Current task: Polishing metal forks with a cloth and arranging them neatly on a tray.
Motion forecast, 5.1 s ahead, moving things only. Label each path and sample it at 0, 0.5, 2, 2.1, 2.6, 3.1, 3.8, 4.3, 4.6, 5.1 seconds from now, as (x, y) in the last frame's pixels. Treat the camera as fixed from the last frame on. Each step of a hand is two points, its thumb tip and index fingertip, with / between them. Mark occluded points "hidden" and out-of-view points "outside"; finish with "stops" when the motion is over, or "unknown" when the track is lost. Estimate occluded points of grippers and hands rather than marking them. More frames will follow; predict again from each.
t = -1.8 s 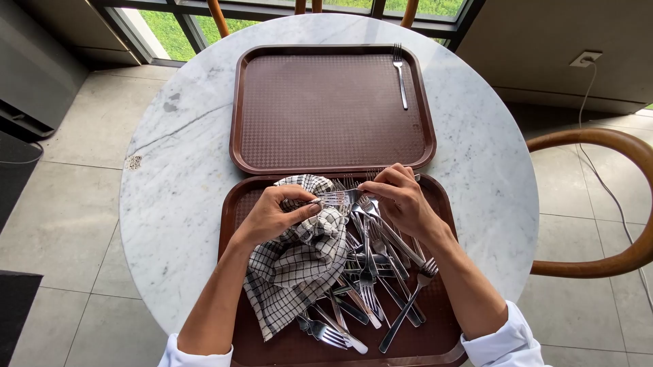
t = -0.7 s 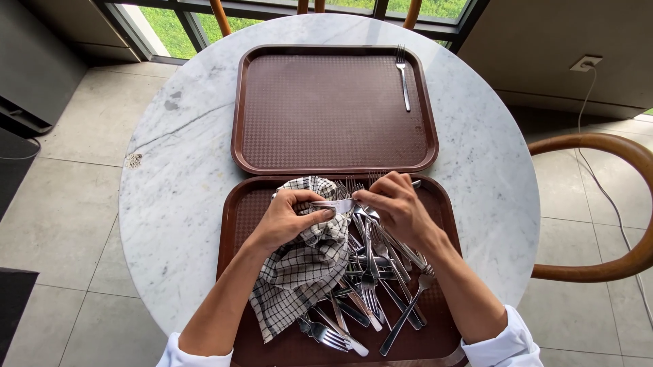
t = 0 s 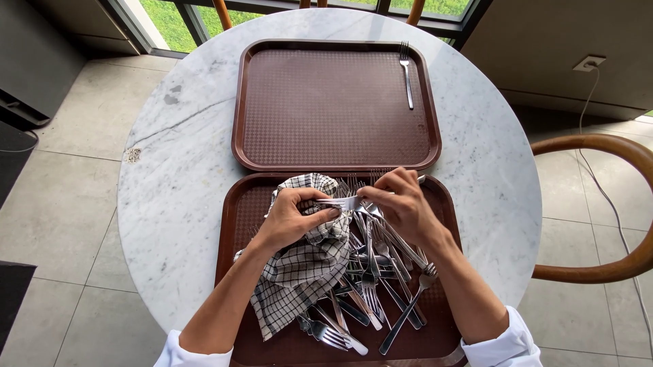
black and white checkered cloth: (298, 258) (298, 258) (298, 258) (298, 258) (298, 258) (298, 258) (298, 258) (298, 258) (298, 258) (296, 239)
left hand: (339, 214)/(338, 204) (337, 212)/(335, 204) (325, 209)/(328, 204) (330, 217)/(333, 211) (336, 217)/(337, 209) (340, 223)/(341, 211) (333, 214)/(332, 208) (337, 217)/(338, 209) (332, 218)/(335, 208) (240, 162)/(244, 157)
right hand: (373, 195)/(361, 196) (367, 197)/(359, 196) (372, 198)/(360, 196) (371, 201)/(356, 201) (373, 201)/(354, 204) (363, 208)/(347, 206) (369, 203)/(357, 200) (363, 209)/(349, 207) (361, 208)/(349, 207) (368, 189)/(353, 181)

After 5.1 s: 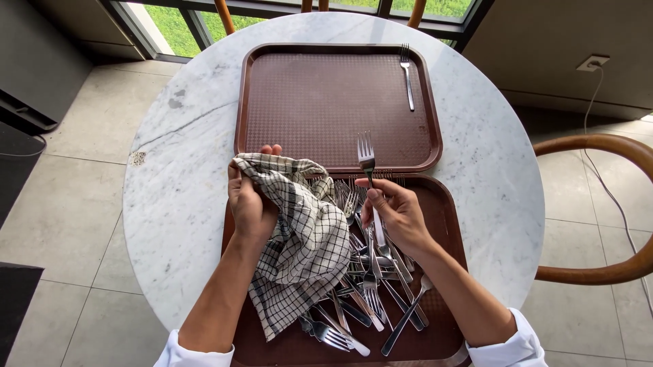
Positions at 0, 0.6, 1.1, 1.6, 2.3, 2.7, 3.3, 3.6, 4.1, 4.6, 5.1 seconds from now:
silver metal fork: (373, 198) (338, 203) (333, 209) (330, 212) (332, 212) (324, 209) (324, 207) (325, 208) (351, 188) (336, 197) (330, 203)
black and white checkered cloth: (298, 240) (303, 255) (304, 255) (304, 253) (304, 254) (305, 244) (305, 245) (305, 243) (302, 237) (305, 254) (305, 250)
left hand: (244, 164)/(247, 159) (332, 190)/(341, 180) (325, 191)/(320, 171) (321, 189)/(306, 166) (327, 194)/(317, 172) (301, 176)/(284, 155) (304, 180)/(284, 157) (293, 173)/(272, 154) (266, 163)/(283, 150) (340, 199)/(342, 186) (324, 189)/(323, 183)
right hand: (370, 190)/(355, 182) (344, 218)/(332, 215) (334, 221)/(340, 250) (341, 227)/(329, 234) (344, 227)/(338, 242) (342, 231)/(329, 221) (342, 227)/(331, 219) (344, 227)/(332, 223) (360, 204)/(344, 194) (344, 216)/(343, 225) (340, 231)/(347, 239)

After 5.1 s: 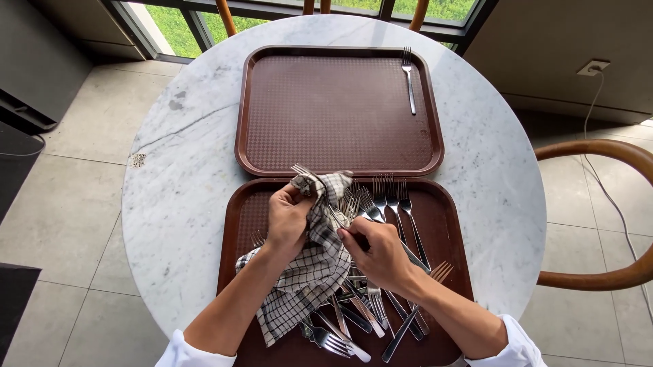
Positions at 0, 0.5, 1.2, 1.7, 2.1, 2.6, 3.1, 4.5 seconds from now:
silver metal fork: (331, 208) (331, 204) (341, 201) (313, 200) (311, 195) (309, 197) (313, 194) (313, 192)
black and white checkered cloth: (305, 256) (307, 258) (299, 240) (305, 255) (304, 255) (303, 249) (305, 257) (306, 259)
left hand: (325, 193)/(324, 187) (340, 198)/(335, 198) (259, 169)/(263, 170) (307, 181)/(307, 186) (307, 185)/(309, 190) (287, 171)/(291, 179) (322, 187)/(321, 190) (335, 198)/(336, 200)
right hand: (341, 235)/(347, 244) (348, 236)/(352, 240) (345, 224)/(350, 234) (339, 227)/(336, 240) (342, 223)/(343, 240) stops

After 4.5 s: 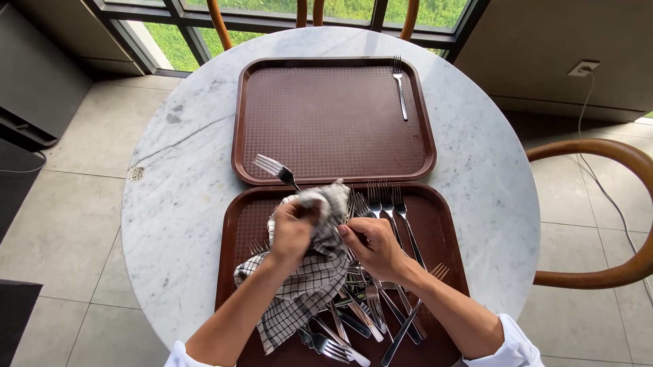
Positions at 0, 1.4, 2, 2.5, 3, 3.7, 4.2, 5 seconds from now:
left hand: (330, 204)/(331, 206) (310, 194)/(312, 194) (343, 212)/(341, 211) (308, 190)/(312, 196) (341, 213)/(340, 214) (340, 210)/(340, 211) (313, 197)/(315, 196) (308, 198)/(310, 202)

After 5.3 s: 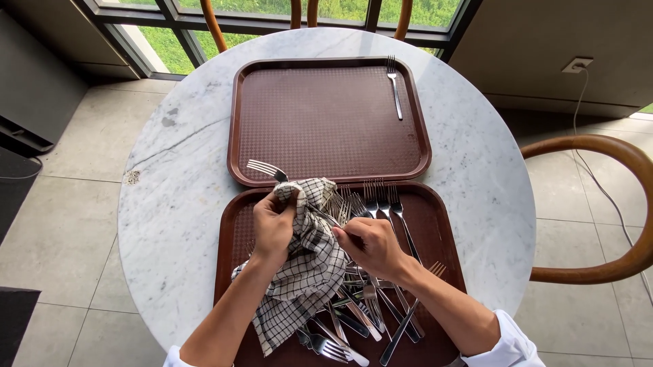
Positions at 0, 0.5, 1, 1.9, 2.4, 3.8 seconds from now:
left hand: (300, 194)/(303, 200) (325, 208)/(328, 208) (317, 201)/(314, 203) (307, 197)/(309, 200) (331, 214)/(330, 217) (330, 205)/(330, 220)
right hand: (336, 232)/(349, 246) (340, 230)/(349, 236) (341, 230)/(347, 231) (339, 225)/(345, 245) stops

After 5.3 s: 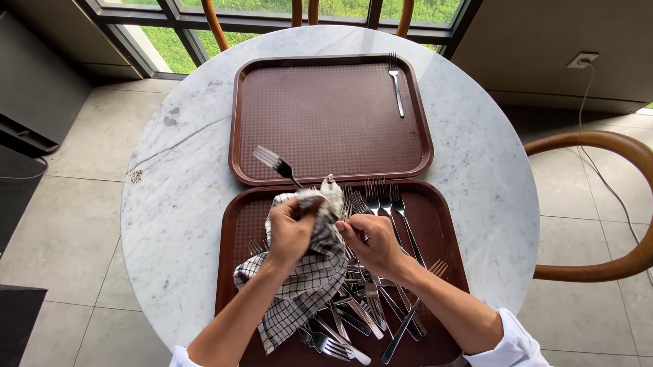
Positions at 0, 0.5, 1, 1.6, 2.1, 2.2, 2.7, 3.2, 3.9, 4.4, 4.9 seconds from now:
silver metal fork: (305, 192) (311, 196) (307, 192) (313, 187) (305, 189) (305, 195) (310, 189) (308, 190) (312, 185) (366, 199) (387, 190)
left hand: (325, 205)/(328, 204) (318, 204)/(322, 201) (339, 216)/(340, 216) (336, 209)/(339, 212) (324, 201)/(326, 205) (314, 196)/(316, 202) (337, 214)/(340, 214) (328, 205)/(329, 207) (326, 202)/(326, 216) (345, 220)/(340, 238) (343, 223)/(337, 240)
right hand: (343, 224)/(350, 243) (341, 226)/(352, 244) (343, 225)/(353, 242) (336, 229)/(354, 245) (345, 222)/(355, 239) (345, 222)/(355, 239) (341, 224)/(358, 243) (341, 227)/(358, 246) (354, 209)/(364, 226) (366, 199)/(358, 201) (394, 183)/(382, 187)

